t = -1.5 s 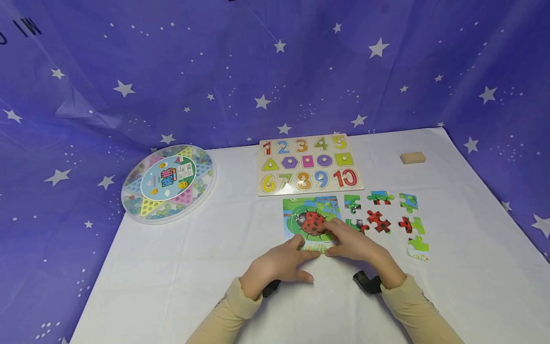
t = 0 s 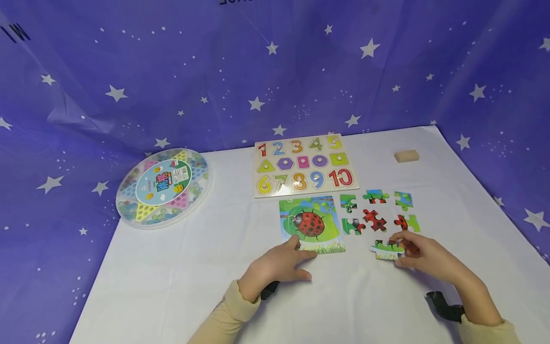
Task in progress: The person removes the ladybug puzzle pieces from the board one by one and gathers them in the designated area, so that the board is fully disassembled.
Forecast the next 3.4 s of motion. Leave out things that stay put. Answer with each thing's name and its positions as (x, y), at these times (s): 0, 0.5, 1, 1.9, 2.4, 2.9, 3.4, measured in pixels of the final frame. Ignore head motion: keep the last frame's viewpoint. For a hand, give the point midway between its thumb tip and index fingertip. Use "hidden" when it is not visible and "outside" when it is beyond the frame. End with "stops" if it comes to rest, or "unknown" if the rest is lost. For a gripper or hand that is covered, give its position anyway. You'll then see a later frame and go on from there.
green corner jigsaw piece with grass: (287, 238) (287, 238) (287, 238) (294, 244) (294, 244) (321, 237) (356, 251)
left hand: (313, 268) (314, 269) (311, 267) (285, 235) stops
right hand: (390, 253) (388, 256) (337, 242) (297, 242) (290, 241) (319, 239) (356, 256)

